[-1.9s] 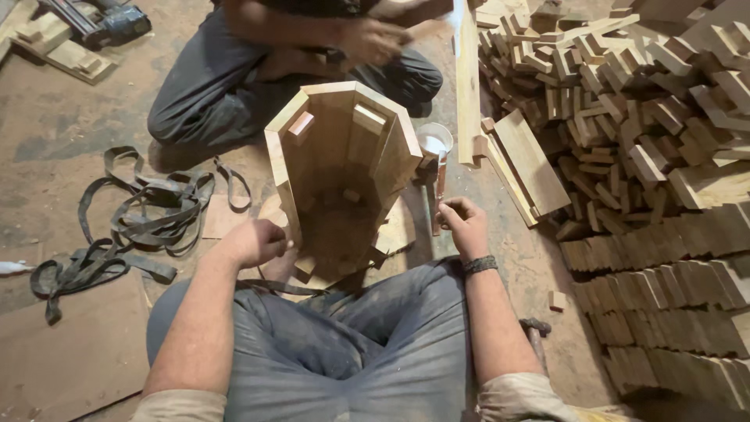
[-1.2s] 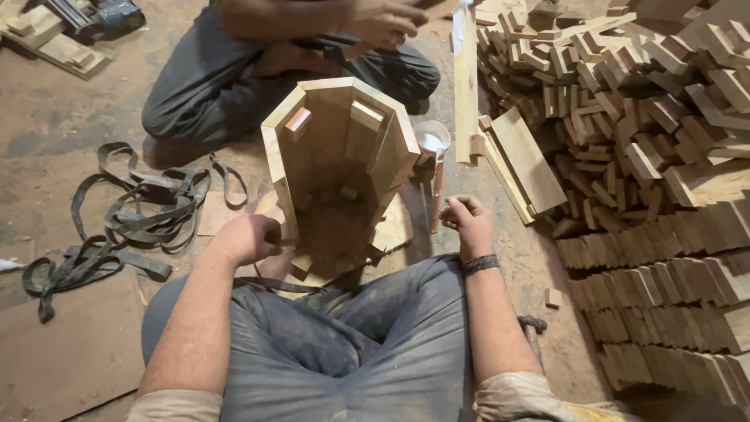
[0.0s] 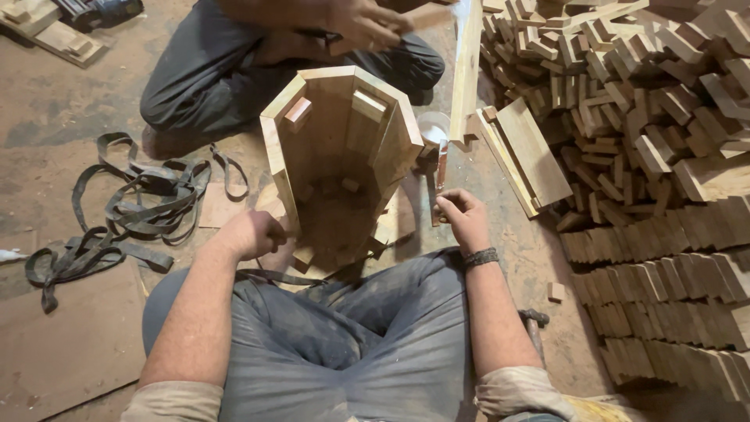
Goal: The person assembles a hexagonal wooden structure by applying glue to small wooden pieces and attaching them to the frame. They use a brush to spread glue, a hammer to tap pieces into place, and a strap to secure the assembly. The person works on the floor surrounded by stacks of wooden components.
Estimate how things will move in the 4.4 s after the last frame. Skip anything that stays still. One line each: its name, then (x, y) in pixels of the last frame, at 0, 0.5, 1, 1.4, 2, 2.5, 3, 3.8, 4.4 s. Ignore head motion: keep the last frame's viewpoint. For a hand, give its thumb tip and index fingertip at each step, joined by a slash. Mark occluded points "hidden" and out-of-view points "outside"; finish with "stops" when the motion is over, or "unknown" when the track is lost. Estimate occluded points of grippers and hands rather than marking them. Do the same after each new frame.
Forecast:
right hand: (440, 197)/(438, 197) (446, 195)/(444, 194) (462, 192)/(459, 192) (463, 191)/(460, 193) (465, 190)/(462, 192) (459, 192)/(458, 193) stops

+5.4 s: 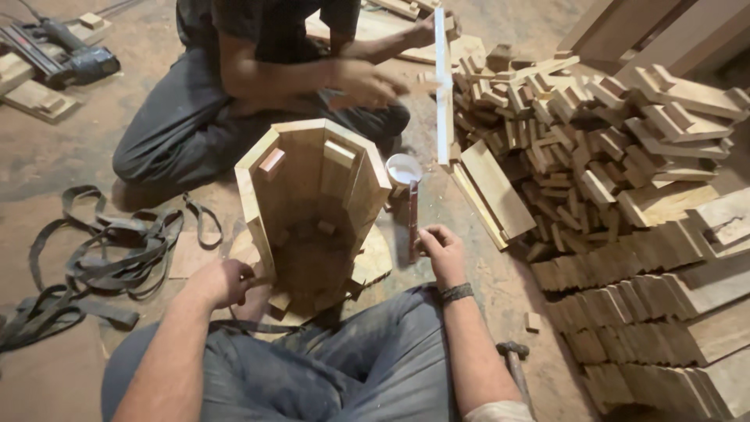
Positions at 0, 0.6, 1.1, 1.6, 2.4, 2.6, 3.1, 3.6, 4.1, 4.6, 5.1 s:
wooden plank with end blocks: (444, 87) (444, 87) (444, 87) (444, 87) (478, 175) (511, 186) (495, 247) (359, 304) (389, 277) (385, 282) (404, 292)
left hand: (246, 288)/(254, 282) (264, 285)/(257, 279) (271, 279)/(255, 282) (271, 282)/(264, 280) (252, 279)/(240, 285) (300, 291)/(299, 292) (436, 252)/(438, 253) (493, 274)/(431, 223) (537, 258)/(458, 226) (522, 248)/(431, 221) (556, 234)/(465, 227)
right hand: (422, 230)/(419, 232) (421, 230)/(418, 232) (410, 237)/(410, 238) (459, 219)/(458, 219) (478, 173)/(488, 167) (522, 210)/(536, 209) (510, 247)/(513, 247) (453, 274)/(491, 205) (480, 226)/(584, 137) (413, 281)/(554, 257) (408, 345)/(461, 356)

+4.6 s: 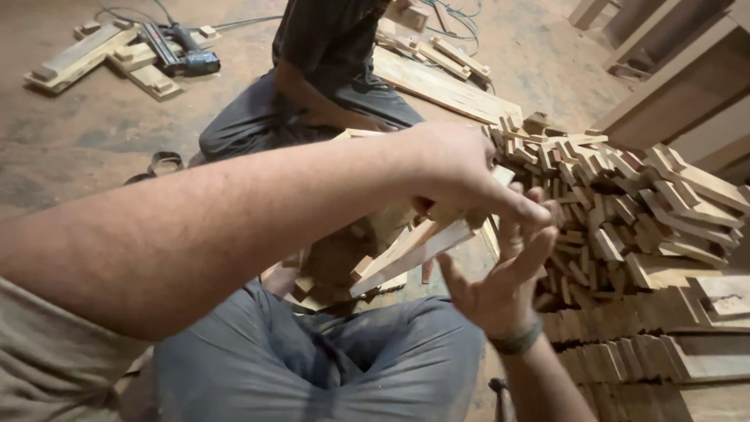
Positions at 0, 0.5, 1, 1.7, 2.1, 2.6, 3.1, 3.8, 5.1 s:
wooden plank with end blocks: (422, 246) (429, 268) (409, 279) (374, 256) (345, 265) (341, 234) (320, 221) (330, 228) (318, 229)
left hand: (533, 227)/(464, 212) (560, 234)/(488, 230) (559, 270)/(497, 251) (463, 192)/(456, 236) (386, 166)/(379, 156) (326, 175)/(329, 149) (340, 193)/(347, 170) (342, 195)/(351, 170) (343, 219)/(348, 169)
right hand: (442, 253)/(555, 229) (427, 308)/(475, 297) (496, 260)/(591, 223) (433, 251)/(431, 208) (416, 274)/(397, 244) (389, 252)/(396, 212) (364, 236)/(374, 199) (370, 227)/(384, 202) (355, 228)/(367, 207)

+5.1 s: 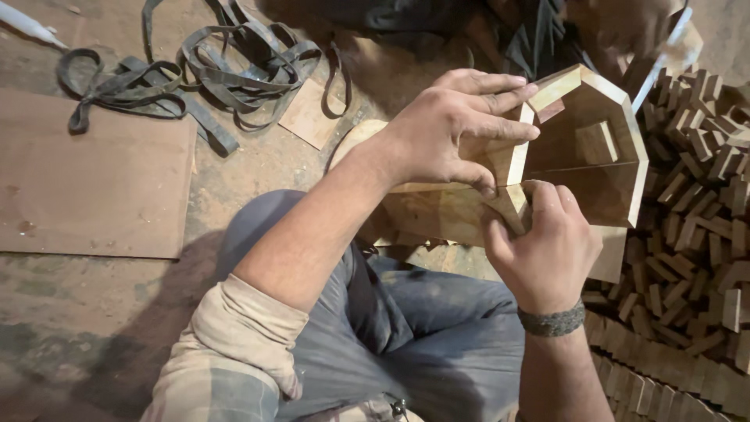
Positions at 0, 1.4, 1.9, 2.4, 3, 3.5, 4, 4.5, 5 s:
wooden plank with end blocks: (455, 213) (662, 332) (610, 277) (622, 268) (647, 268) (564, 259) (522, 257) (517, 246) (519, 241)
reddish glue spreader stick: (515, 209) (515, 209) (515, 209) (515, 209) (517, 203) (522, 279) (575, 210) (562, 182) (541, 214)
left hand: (483, 198)/(533, 134) (507, 217)/(530, 146) (618, 346)/(588, 332) (576, 271)/(551, 275) (571, 276)/(560, 268) (480, 292)/(473, 264) (467, 290)/(467, 281) (473, 286)/(468, 284) (469, 282)/(472, 264)
right hand: (491, 213)/(521, 193) (738, 382)/outside (594, 324)/(628, 321) (566, 320)/(576, 315) (493, 220)/(489, 217) (507, 283)/(504, 280) (586, 247)/(586, 243) (566, 193)/(560, 189) (545, 243)/(540, 241)

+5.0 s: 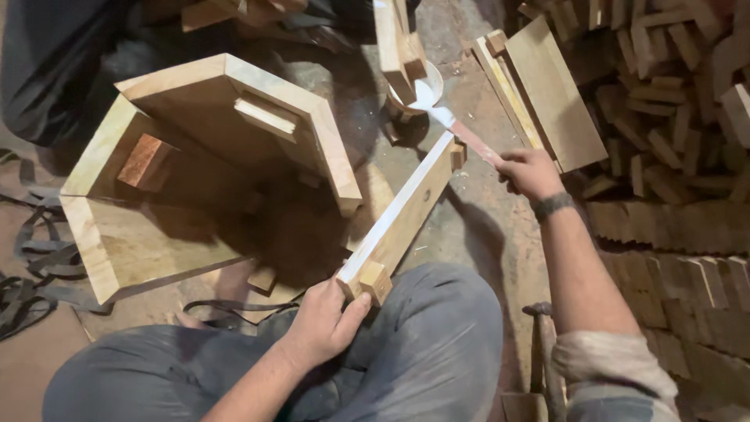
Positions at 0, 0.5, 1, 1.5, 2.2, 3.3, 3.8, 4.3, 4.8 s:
wooden plank with end blocks: (402, 217) (418, 211) (413, 211) (412, 212) (427, 202) stops
reddish glue spreader stick: (471, 138) (475, 191) (486, 181) (476, 198) (454, 247) (458, 228) (478, 207) (490, 191) (489, 190)
left hand: (363, 299)/(363, 274) (370, 283)/(363, 248) (359, 283)/(353, 247) (358, 281)/(354, 243) (376, 273)/(371, 235) (389, 262)/(383, 226) (392, 256)/(385, 222) (381, 260)/(379, 224) (376, 258)/(373, 224)
right hand: (498, 164)/(494, 163) (477, 224)/(480, 207) (500, 213)/(502, 195) (488, 239)/(487, 218) (478, 274)/(470, 252) (478, 264)/(472, 238) (493, 245)/(488, 219) (502, 218)/(504, 196) (493, 220)/(493, 198)

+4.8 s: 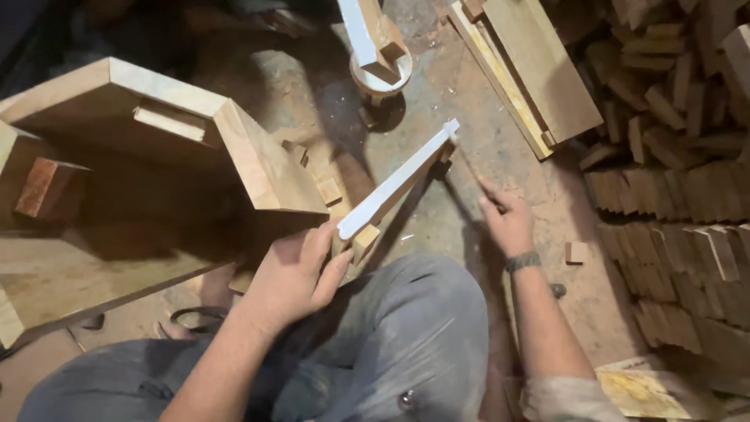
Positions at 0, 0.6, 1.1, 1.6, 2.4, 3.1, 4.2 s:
wooden plank with end blocks: (396, 188) (396, 185) (383, 192) (457, 179) (391, 284) (207, 305) (194, 291)
reddish glue spreader stick: (475, 170) (517, 145) (422, 90) (428, 118) (428, 118) hidden hidden
left hand: (347, 257)/(340, 222) (347, 256)/(341, 221) (350, 260)/(336, 226) (454, 270)/(446, 224) (115, 255)/(96, 225) (132, 260)/(128, 224) (133, 271)/(124, 232)
right hand: (482, 201)/(481, 179) (519, 184)/(514, 173) (457, 123)/(451, 97) (473, 216)/(501, 167) (447, 330)/(420, 250) (248, 304)/(216, 252) (215, 295)/(199, 247)

